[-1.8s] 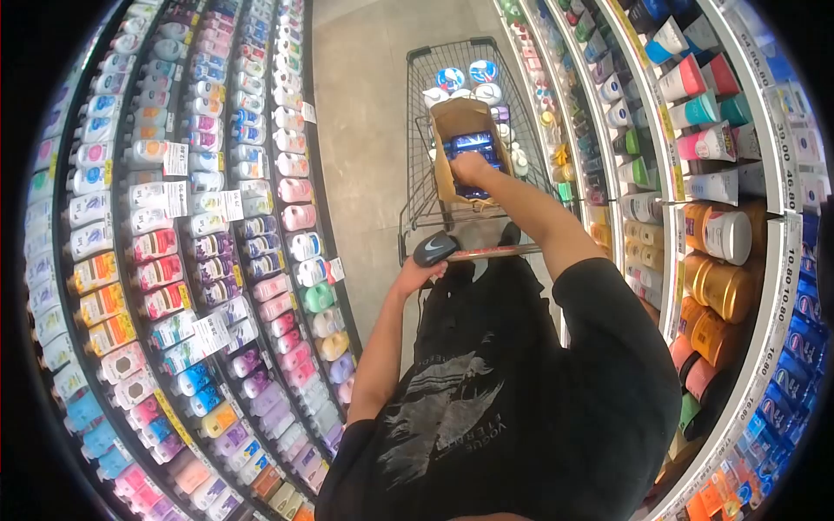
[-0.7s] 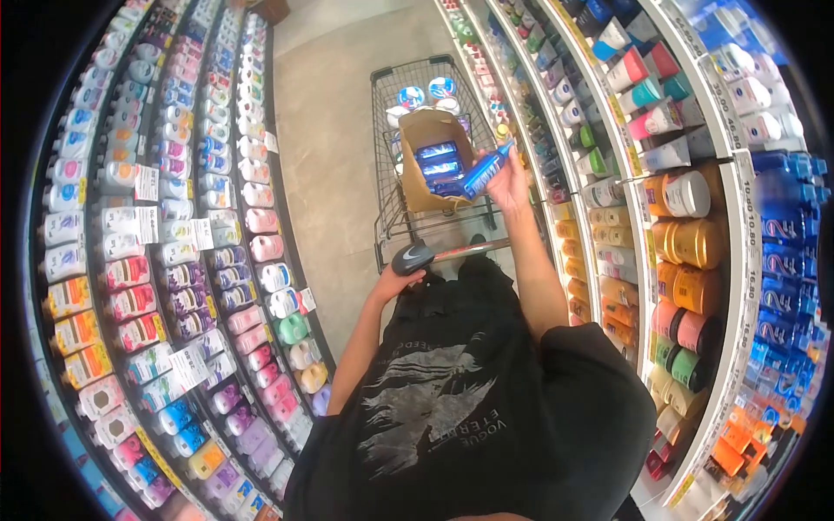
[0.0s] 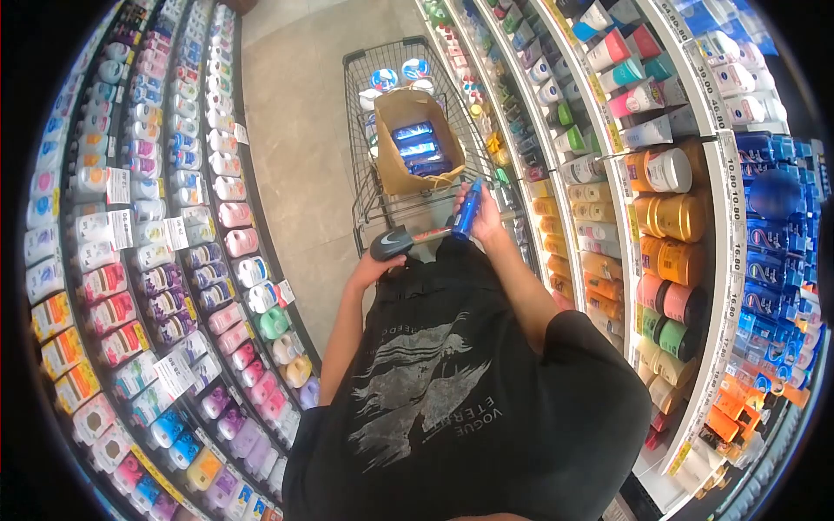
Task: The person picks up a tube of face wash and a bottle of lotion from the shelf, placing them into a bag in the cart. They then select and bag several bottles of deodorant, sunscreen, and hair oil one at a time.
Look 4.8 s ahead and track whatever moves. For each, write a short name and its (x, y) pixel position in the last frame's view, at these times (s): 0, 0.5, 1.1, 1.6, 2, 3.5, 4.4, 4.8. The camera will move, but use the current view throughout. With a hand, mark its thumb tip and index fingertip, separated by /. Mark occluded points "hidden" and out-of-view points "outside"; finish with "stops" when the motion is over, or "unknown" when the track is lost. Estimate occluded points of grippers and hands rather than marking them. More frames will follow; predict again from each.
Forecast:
dark blue pump bottle: (467, 211) (469, 207) (486, 202) (795, 225) (778, 195) hidden hidden hidden
wire shopping cart: (409, 143) (427, 140) stops
left hand: (404, 256)/(400, 241) (403, 258)/(402, 255) (406, 257)/(403, 252) (404, 257)/(401, 252) (405, 257)/(402, 250) (406, 252)/(401, 249) (419, 248)/(414, 247) (429, 251)/(423, 250)
right hand: (484, 180)/(464, 185) (485, 178)/(469, 187) (494, 181)/(482, 183) (800, 216)/(813, 234) (776, 179)/(794, 204) (481, 229)/(485, 223) (415, 157)/(410, 151) (417, 172)/(416, 156)

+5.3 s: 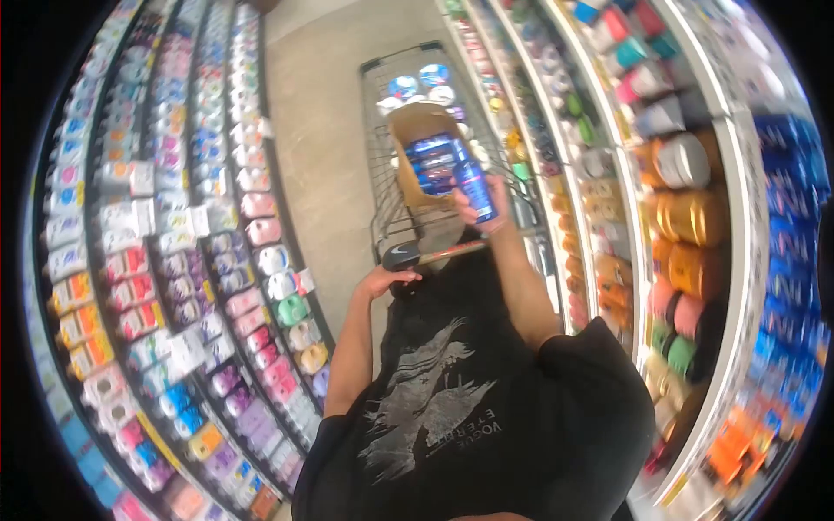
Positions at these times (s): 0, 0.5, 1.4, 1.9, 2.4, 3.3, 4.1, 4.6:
dark blue pump bottle: (474, 185) (558, 256) (806, 214) hidden hidden hidden hidden hidden
dark blue pump bottle: hidden hidden hidden hidden (421, 188) (433, 157) (496, 250) (690, 361)
wire shopping cart: (427, 150) (431, 173) (427, 171) (432, 160) (431, 162) (430, 161) (442, 183) (437, 186)
left hand: (413, 273)/(414, 270) (425, 280)/(424, 272) (423, 281)/(415, 263) (424, 280)/(418, 259) (428, 280)/(423, 266) (434, 285)/(429, 274) (428, 304)/(431, 290) (430, 305)/(431, 290)
right hand: (489, 173)/(453, 181) (575, 264)/(555, 246) (796, 211)/(812, 235) unknown

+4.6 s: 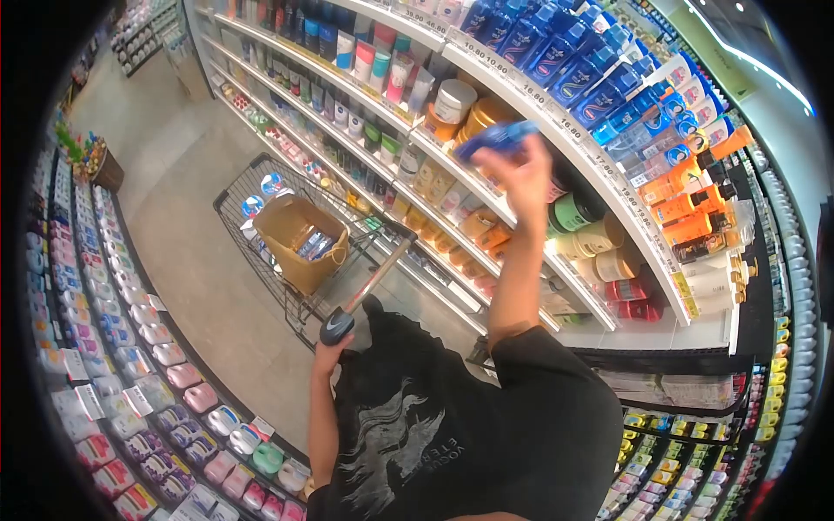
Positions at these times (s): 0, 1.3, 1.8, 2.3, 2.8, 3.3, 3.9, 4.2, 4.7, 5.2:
dark blue pump bottle: (495, 141) (550, 56) hidden hidden hidden hidden hidden hidden hidden hidden
dark blue pump bottle: hidden hidden hidden (303, 239) (312, 255) (315, 249) (360, 250) (378, 279) (376, 294) (613, 102)
left hand: (351, 337)/(345, 327) (351, 333)/(345, 326) (351, 329)/(343, 321) (346, 323)/(335, 314) (342, 316)/(336, 316) (343, 319)/(335, 315) (348, 332)/(336, 318) stops
right hand: (477, 153)/(495, 128) (480, 103)/(490, 100) (355, 286)/(359, 284) (301, 231)/(300, 227) (330, 254)/(316, 251) (303, 261)/(301, 257) (359, 222)/(344, 229) (375, 246)/(365, 262) (375, 255)/(368, 272) (641, 69)/(628, 80)

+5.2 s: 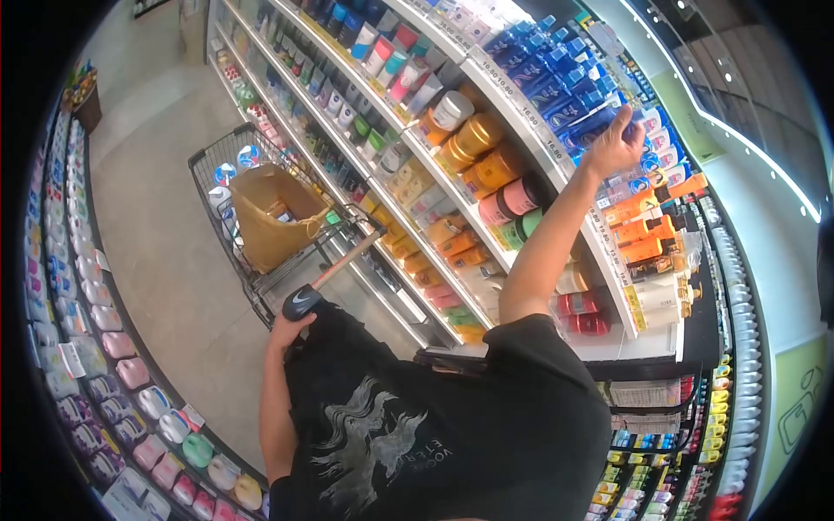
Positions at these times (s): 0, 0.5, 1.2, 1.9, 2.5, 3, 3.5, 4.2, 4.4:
dark blue pump bottle: (602, 128) (572, 107) hidden hidden hidden hidden hidden hidden hidden
dark blue pump bottle: hidden hidden hidden hidden (287, 237) (279, 220) (340, 226) (334, 261) (328, 262)
wire shopping cart: (274, 211) (271, 216) (277, 211) (267, 208) (269, 199) (269, 195) (273, 204) (274, 218) (275, 219)
left hand: (313, 316)/(304, 298) (315, 321)/(300, 298) (314, 318)/(304, 299) (312, 312)/(294, 292) (305, 292)/(299, 294) (305, 299)/(299, 292) (308, 314)/(307, 308) (313, 325)/(307, 317) (312, 331)/(306, 320)
right hand: (628, 107)/(615, 114) (587, 87)/(592, 102) (520, 93)/(536, 88) (299, 207)/(298, 208) (278, 250)/(275, 249) (285, 224)/(269, 212) (354, 203)/(330, 199) (343, 240)/(322, 243) (331, 241)/(314, 254)

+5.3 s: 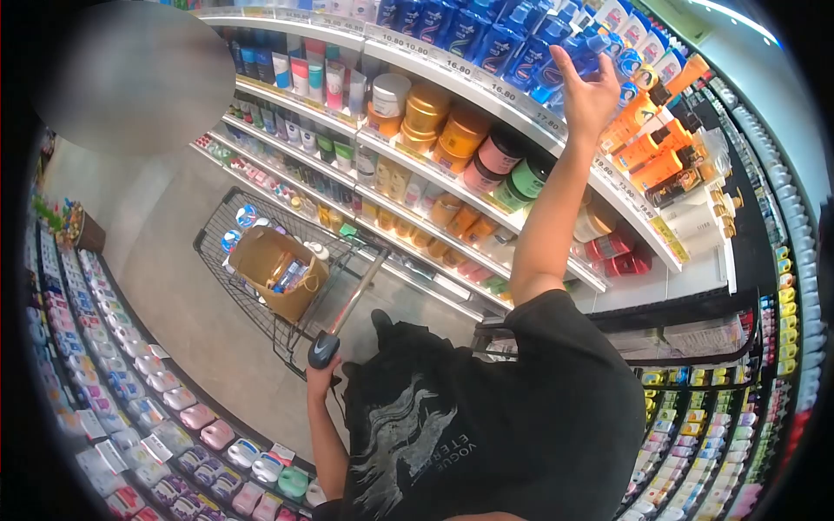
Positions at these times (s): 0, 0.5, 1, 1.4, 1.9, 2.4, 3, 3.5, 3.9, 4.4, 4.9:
dark blue pump bottle: (568, 65) (529, 59) (517, 58) hidden hidden hidden hidden hidden hidden hidden hidden
bright blue slim bottle: hidden hidden hidden (281, 268) (281, 268) (294, 269) (298, 288) (276, 299) (357, 317) (373, 325) (572, 148)
wire shopping cart: (279, 268) (277, 271) (272, 269) (277, 269) (287, 274) (289, 270) (283, 282) (285, 284) (292, 289) stops
left hand: (339, 358)/(332, 353) (340, 357)/(328, 348) (338, 353)/(324, 344) (349, 353)/(331, 343) (357, 349)/(334, 341) (364, 353)/(341, 343) (359, 356)/(336, 348) (367, 362)/(345, 351) (368, 368)/(347, 352) (367, 373)/(355, 361) (369, 371)/(360, 363)
right hand: (553, 49)/(577, 58) (513, 50)/(553, 51) (323, 243)/(321, 233) (290, 254)/(286, 253) (299, 298)/(296, 299) (306, 302)/(303, 300) (320, 314)/(314, 311) (287, 277)/(286, 276) (376, 268)/(363, 281) (369, 303)/(376, 287) (614, 142)/(594, 124)

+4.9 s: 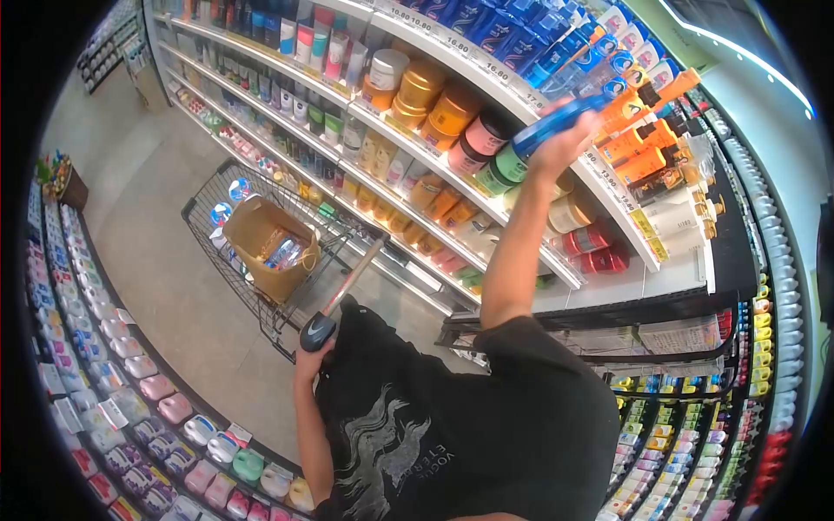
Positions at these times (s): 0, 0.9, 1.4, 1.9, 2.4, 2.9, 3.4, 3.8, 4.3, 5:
bright blue slim bottle: (558, 124) (564, 58) (562, 63) hidden hidden hidden hidden hidden (560, 59) (560, 59)
clear bottle with blue cap: hidden hidden hidden hidden (265, 240) (288, 257) (265, 234) (339, 258) (371, 201) (594, 74)
wire shopping cart: (268, 245) (269, 247) (270, 247) (267, 251) (256, 239) (260, 235) (254, 235) (261, 245) (271, 238) (274, 236)
left hand: (332, 342)/(323, 333) (333, 344)/(323, 334) (330, 343)/(321, 335) (331, 343)/(314, 327) (323, 332)/(308, 316) (312, 316)/(308, 318) (315, 327)/(304, 318) (322, 339)/(320, 332) stops
right hand: (599, 113)/(581, 98) (549, 48)/(572, 56) (542, 55)/(575, 61) (537, 58)/(575, 66) (271, 211)/(271, 210) (276, 271)/(277, 273) (251, 218)/(247, 226) (336, 231)/(326, 241) (359, 179)/(360, 179) (598, 62)/(608, 68)

